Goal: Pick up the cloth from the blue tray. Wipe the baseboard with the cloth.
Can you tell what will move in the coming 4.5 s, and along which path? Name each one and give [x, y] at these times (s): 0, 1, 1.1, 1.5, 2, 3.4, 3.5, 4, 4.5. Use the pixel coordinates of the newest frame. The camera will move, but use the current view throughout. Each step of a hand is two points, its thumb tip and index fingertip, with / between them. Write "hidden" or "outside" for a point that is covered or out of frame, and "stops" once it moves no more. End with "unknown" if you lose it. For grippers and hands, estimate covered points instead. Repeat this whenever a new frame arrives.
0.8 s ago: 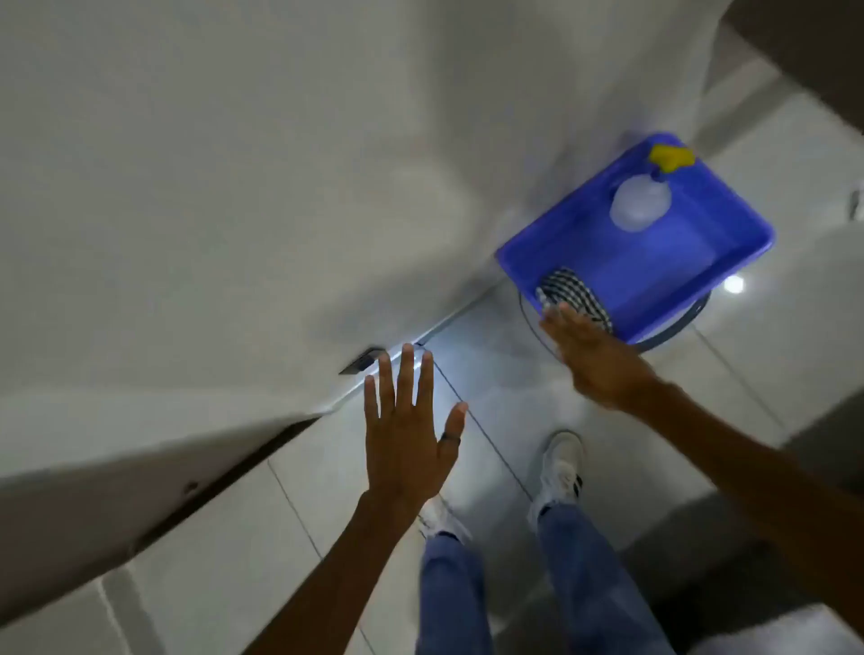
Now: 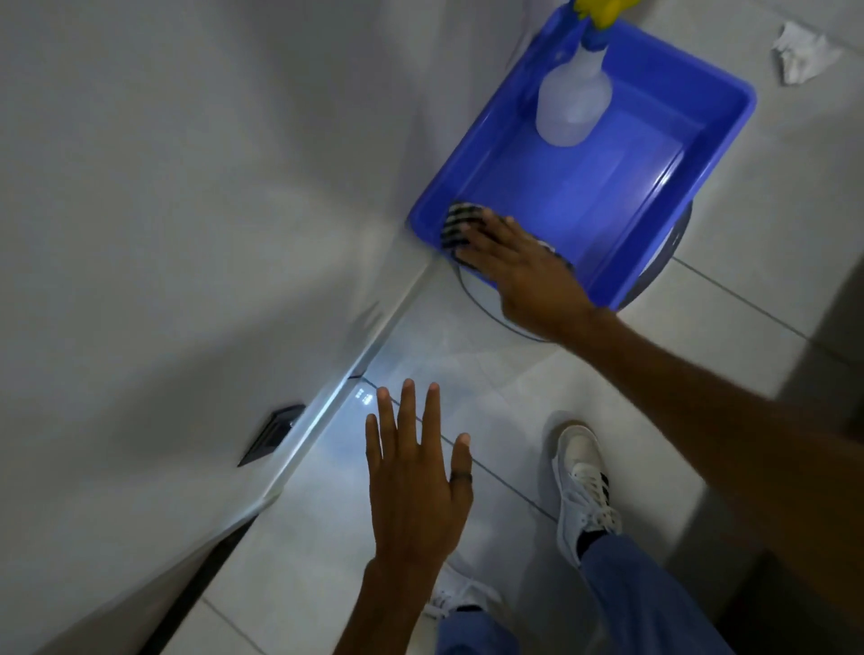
black and white checkered cloth: [486, 240] [435, 270] [409, 307] [421, 295] [368, 375] [316, 454] [341, 414] [359, 382] [359, 381]
left hand: [461, 433]/[427, 382] [366, 349]/[368, 309] [350, 358]/[356, 322] [365, 324]/[380, 294] [366, 323]/[382, 295] [302, 403]/[313, 373] [301, 403]/[312, 373] [301, 402]/[315, 370] [323, 379]/[338, 343]
right hand: [510, 272]/[469, 241] [418, 276]/[438, 263] [388, 314]/[414, 298] [406, 304]/[425, 287] [364, 361]/[386, 336] [289, 471]/[322, 438] [315, 427]/[345, 401] [328, 393]/[361, 371] [340, 388]/[368, 364]

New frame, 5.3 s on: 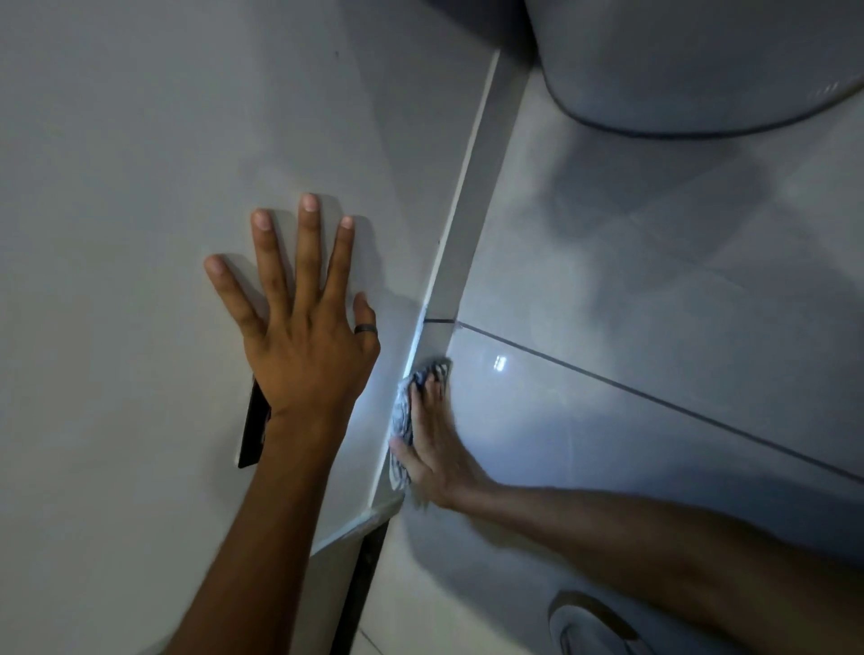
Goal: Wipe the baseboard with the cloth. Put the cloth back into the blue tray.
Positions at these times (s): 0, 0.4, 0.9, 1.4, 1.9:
black and white checkered cloth: [409, 412] [467, 194] [494, 77] [434, 307] outside
left hand: [349, 289]/[336, 209] [357, 285]/[337, 204] [366, 279]/[340, 204] [392, 278]/[341, 213] [338, 138]/[231, 52]
right hand: [392, 436]/[419, 379] [444, 212]/[471, 177] [481, 97]/[501, 71] [411, 347]/[416, 303] outside

